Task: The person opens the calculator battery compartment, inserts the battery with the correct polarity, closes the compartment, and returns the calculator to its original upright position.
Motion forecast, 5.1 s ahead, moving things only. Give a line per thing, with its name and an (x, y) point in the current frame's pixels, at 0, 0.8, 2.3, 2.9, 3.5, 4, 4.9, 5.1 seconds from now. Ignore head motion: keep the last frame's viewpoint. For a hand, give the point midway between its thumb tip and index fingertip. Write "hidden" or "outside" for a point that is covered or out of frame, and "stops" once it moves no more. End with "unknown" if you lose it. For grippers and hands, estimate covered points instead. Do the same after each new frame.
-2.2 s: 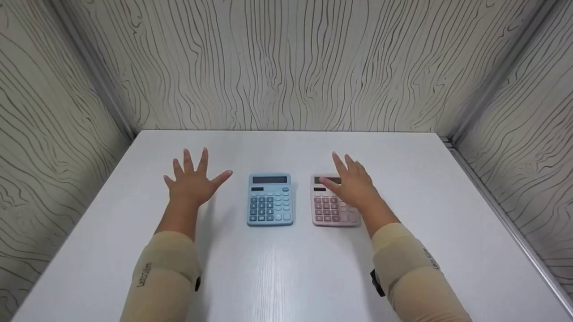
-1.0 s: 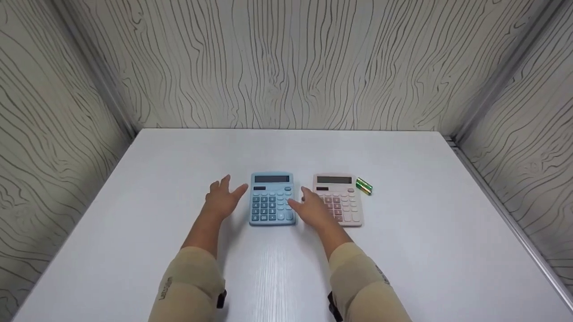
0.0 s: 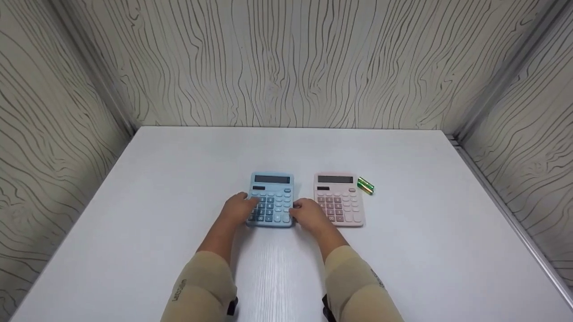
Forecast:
light blue calculator: (270, 199) (270, 202) (291, 190) (299, 198) (301, 198) (301, 195) (310, 190) (309, 189)
left hand: (258, 203) (257, 206) (276, 187) (284, 194) (291, 196) (295, 193) (305, 179) (306, 181)
right hand: (297, 214) (299, 218) (324, 202) (330, 198) (319, 200) (315, 205) (319, 195) (318, 194)

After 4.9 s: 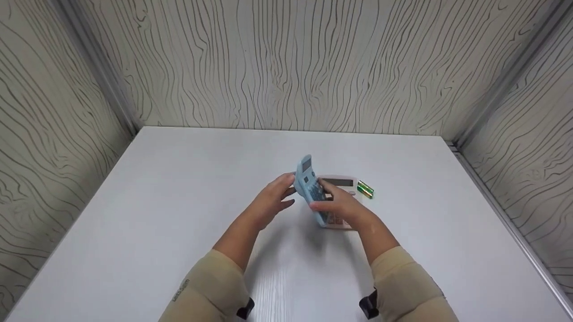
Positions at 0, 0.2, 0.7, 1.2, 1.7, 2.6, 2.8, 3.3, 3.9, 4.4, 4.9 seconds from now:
light blue calculator: (311, 191) (310, 191) (305, 193) (301, 198) (299, 202) (300, 205) (298, 209) (290, 229) (290, 242) stops
light blue battery cover: hidden hidden hidden hidden (291, 187) (299, 189) (298, 193) (290, 211) (288, 224) stops
left hand: (306, 180) (307, 183) (302, 183) (300, 182) (299, 187) (286, 198) (285, 202) (278, 218) (279, 235) stops
right hand: (320, 197) (319, 196) (313, 200) (312, 201) (308, 201) (325, 202) (323, 208) (315, 224) (313, 236) (313, 238) (315, 226)

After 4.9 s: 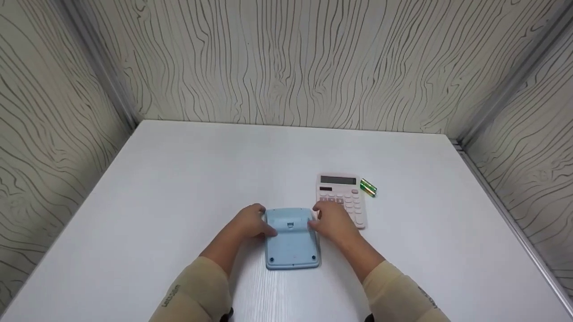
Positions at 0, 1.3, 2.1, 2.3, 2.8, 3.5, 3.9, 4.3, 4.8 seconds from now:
light blue battery cover: (290, 220) (284, 218) (288, 212) (287, 211) (303, 210) (326, 223) (324, 229) stops
right hand: (316, 225) (297, 229) (297, 226) (298, 224) (316, 219) (337, 234) (336, 239) (333, 242) (329, 244)

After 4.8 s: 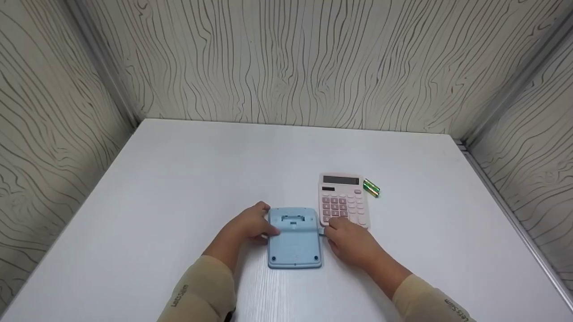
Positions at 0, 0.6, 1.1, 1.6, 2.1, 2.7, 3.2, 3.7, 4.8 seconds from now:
right hand: (332, 245) (343, 227) (368, 202) (382, 201) (380, 202) (376, 203) (382, 207) (385, 211) (377, 195)

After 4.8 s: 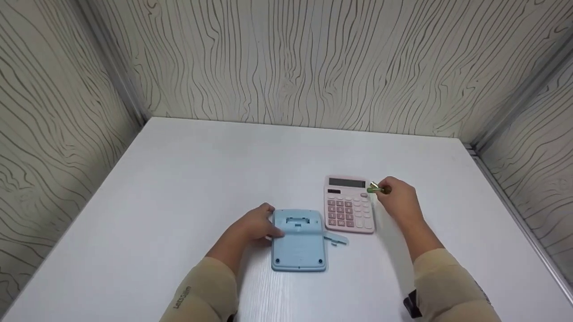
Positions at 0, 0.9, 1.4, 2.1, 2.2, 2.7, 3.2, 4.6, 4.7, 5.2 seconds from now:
green and gold battery: (377, 190) (326, 200) (307, 214) (299, 217) (298, 217) (292, 217) hidden (290, 221) (292, 222) (298, 221)
right hand: (384, 199) (335, 208) (316, 222) (304, 221) (302, 221) (296, 226) (294, 230) (296, 231) (298, 232) (315, 230)

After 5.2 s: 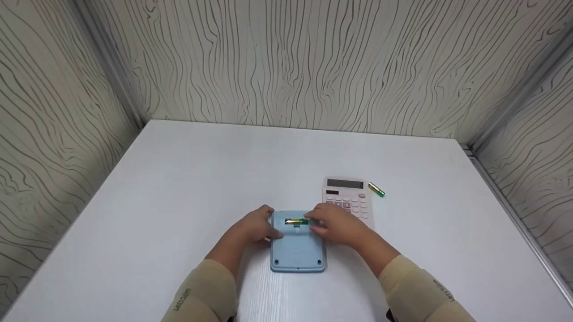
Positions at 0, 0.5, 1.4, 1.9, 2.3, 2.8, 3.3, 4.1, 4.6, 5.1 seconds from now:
light blue battery cover: (329, 238) (329, 238) (330, 234) (332, 227) (320, 215) (300, 217) (292, 217) (289, 221) stops
right hand: (313, 231) (331, 237) (339, 248) (342, 237) (331, 227) (312, 226) (303, 228) (300, 233) stops

